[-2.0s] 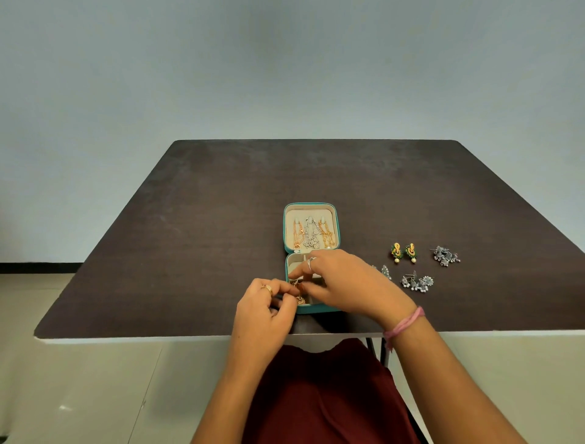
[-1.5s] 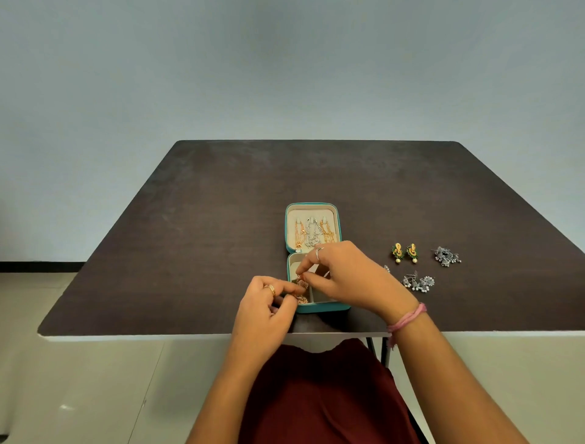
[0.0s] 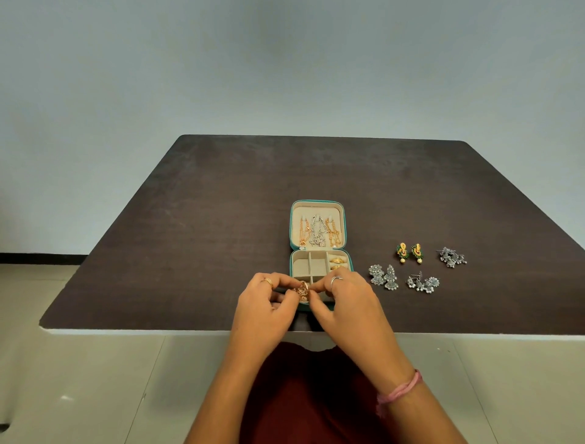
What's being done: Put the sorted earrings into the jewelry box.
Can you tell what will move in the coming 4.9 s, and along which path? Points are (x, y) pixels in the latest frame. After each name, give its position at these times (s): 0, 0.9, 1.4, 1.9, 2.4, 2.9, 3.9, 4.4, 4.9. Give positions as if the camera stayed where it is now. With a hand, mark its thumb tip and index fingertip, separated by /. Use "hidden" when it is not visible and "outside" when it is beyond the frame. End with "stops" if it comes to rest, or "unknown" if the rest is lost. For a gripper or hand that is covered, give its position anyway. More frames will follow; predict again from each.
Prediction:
silver fan-shaped earring: (376, 275) (376, 275) (376, 275) (380, 277) (379, 239) (333, 239) (323, 259) (319, 266) (320, 269)
silver fan-shaped earring: (390, 278) (390, 278) (390, 278) (396, 279) (397, 253) (384, 253) (366, 255) (355, 257) (324, 264)
left hand: (294, 287)/(302, 284) (293, 259)/(304, 256) (364, 245)/(368, 242) (375, 263)/(374, 261) (375, 227)/(379, 223) (330, 224)/(336, 222) (311, 259)/(313, 257) (319, 250)/(310, 250) (273, 230)/(268, 233)
right hand: (309, 289)/(309, 285) (394, 275)/(379, 269) (398, 266)/(394, 259) (389, 270)/(386, 271) (395, 247)/(393, 242) (382, 241)/(373, 235) (368, 246)/(361, 238) (358, 249)/(351, 242) (325, 255)/(317, 249)

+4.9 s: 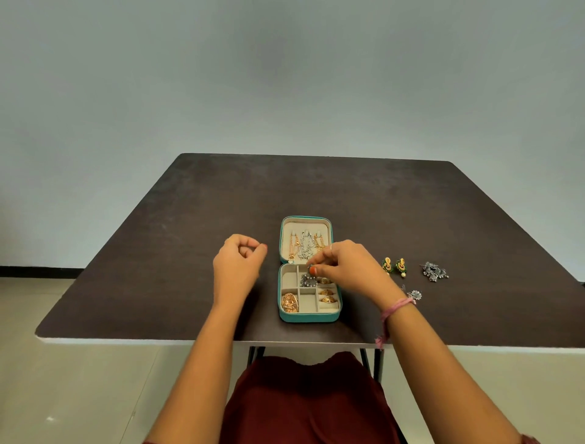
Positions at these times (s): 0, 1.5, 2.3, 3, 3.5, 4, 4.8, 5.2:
green and gold earring: (387, 265) (387, 265) (387, 265) (387, 265) (387, 257) (388, 249) (342, 234) (307, 265)
green and gold earring: (400, 266) (400, 266) (400, 266) (400, 266) (399, 267) (397, 250) (370, 236) (344, 253)
left hand: (263, 244)/(258, 247) (261, 257)/(258, 260) (256, 251)/(252, 252) (369, 238)/(372, 239) (385, 259)/(383, 256) (387, 244)/(387, 238) (331, 237)/(350, 220) (305, 265)/(313, 248)
right hand: (311, 268)/(305, 263) (312, 268)/(323, 269) (332, 248)/(328, 255) (413, 254)/(402, 248) (402, 260)/(396, 262) (396, 245)/(392, 240) (375, 231)/(364, 218) (347, 249)/(338, 234)

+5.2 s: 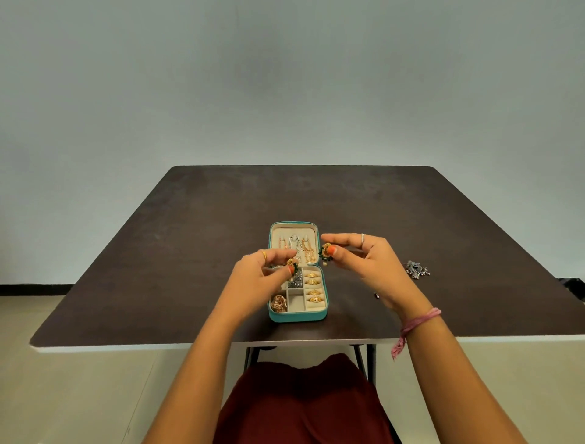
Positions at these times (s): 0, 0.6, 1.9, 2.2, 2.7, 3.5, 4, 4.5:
green and gold earring: (292, 265) hidden (295, 303) (295, 303) hidden hidden hidden hidden
green and gold earring: (326, 253) (326, 264) (306, 279) (297, 297) (297, 304) stops
left hand: (291, 266)/(298, 250) (299, 290)/(297, 283) (258, 252)/(262, 257) (256, 263)/(255, 267) (252, 264)/(253, 269) (251, 265)/(253, 269) (250, 263)/(250, 266) (292, 238)/(293, 238)
right hand: (330, 249)/(321, 235) (330, 260)/(321, 246) (310, 277)/(301, 266) (299, 292)/(287, 285) (303, 297)/(287, 294) (295, 293)/(287, 294) (321, 274)/(307, 271) (388, 256)/(380, 256)

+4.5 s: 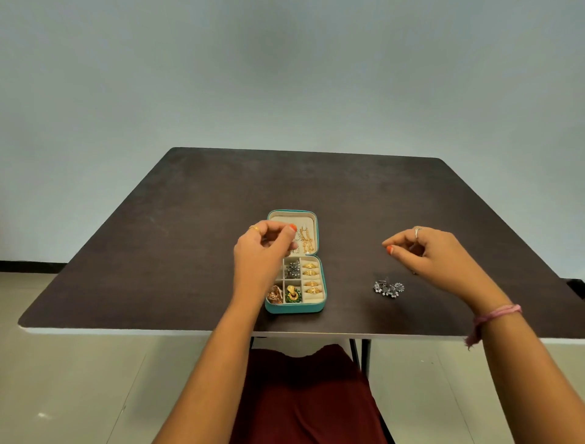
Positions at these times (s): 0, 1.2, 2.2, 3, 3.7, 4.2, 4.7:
silver dangling earring: (381, 287) hidden (380, 274) (371, 262) (314, 239) (289, 241) (276, 252)
silver dangling earring: (396, 289) (397, 289) (396, 290) (391, 268) (346, 239) (322, 228) (309, 227)
left hand: (291, 227)/(292, 227) (389, 282)/(394, 275) (372, 281)/(394, 254) (373, 249)/(375, 232) (317, 225)/(321, 210) (284, 229)/(290, 216) (262, 244)/(277, 228)
right hand: (390, 250)/(383, 249) (402, 290)/(397, 285) (408, 280)/(404, 281) (401, 250)/(393, 249) (357, 215)/(352, 210) (337, 193)/(321, 204) (333, 189)/(306, 208)

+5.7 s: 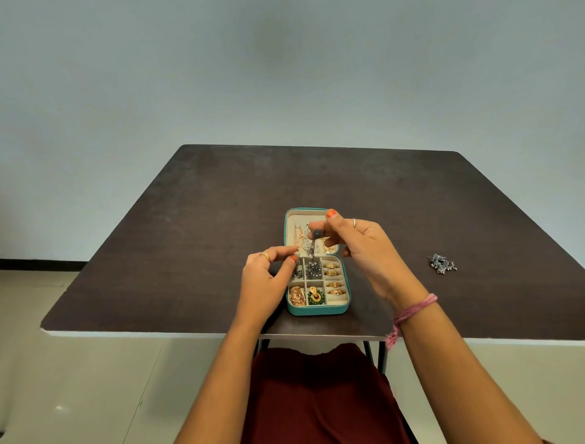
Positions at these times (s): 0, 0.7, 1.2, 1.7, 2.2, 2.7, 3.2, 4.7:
silver dangling earring: (314, 245) (303, 254) (297, 263) (297, 268) stops
dark silver dangling earring: (438, 263) (438, 263) (438, 263) (438, 263) (438, 263) (438, 263) (438, 263) (438, 245)
dark silver dangling earring: (448, 265) (448, 265) (448, 265) (448, 265) (448, 265) (448, 265) (448, 265) (459, 251)
left hand: (293, 256)/(296, 244) (277, 252)/(278, 240) (270, 250)/(273, 240) (271, 250)/(273, 240) (269, 244)/(270, 234) (375, 235)/(385, 226) (431, 266)/(432, 247) (433, 259)/(435, 241)
right hand: (331, 212)/(311, 225) (317, 217)/(299, 231) (302, 233)/(288, 247) (302, 233)/(292, 248) (340, 229)/(329, 240) (446, 240)/(436, 240) (457, 248)/(452, 244) (463, 241)/(456, 224)

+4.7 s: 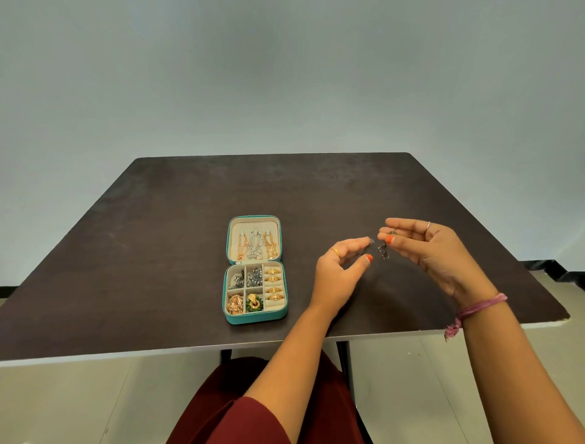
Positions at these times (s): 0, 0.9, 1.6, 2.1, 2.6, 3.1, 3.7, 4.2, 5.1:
dark silver dangling earring: (370, 244) (327, 237) (269, 246) (231, 251) (221, 246) (225, 260) (232, 270) (234, 276) (236, 278)
dark silver dangling earring: (384, 248) (368, 237) (296, 247) (259, 247) (248, 241) (244, 245) (241, 248) stops
left hand: (367, 258)/(368, 240) (334, 229)/(316, 207) (271, 228)/(263, 213) (230, 233)/(226, 215) (199, 228)/(215, 215) (204, 241)/(218, 230) (225, 256)/(228, 245) (229, 262)/(230, 252) (224, 262)/(223, 252)
right hand: (390, 238)/(386, 223) (384, 203)/(360, 216) (325, 204)/(296, 221) (283, 206)/(257, 224) (273, 199)/(246, 218) (268, 206)/(243, 224) (265, 209)/(241, 228) (259, 214)/(236, 232) (260, 213)/(239, 232)

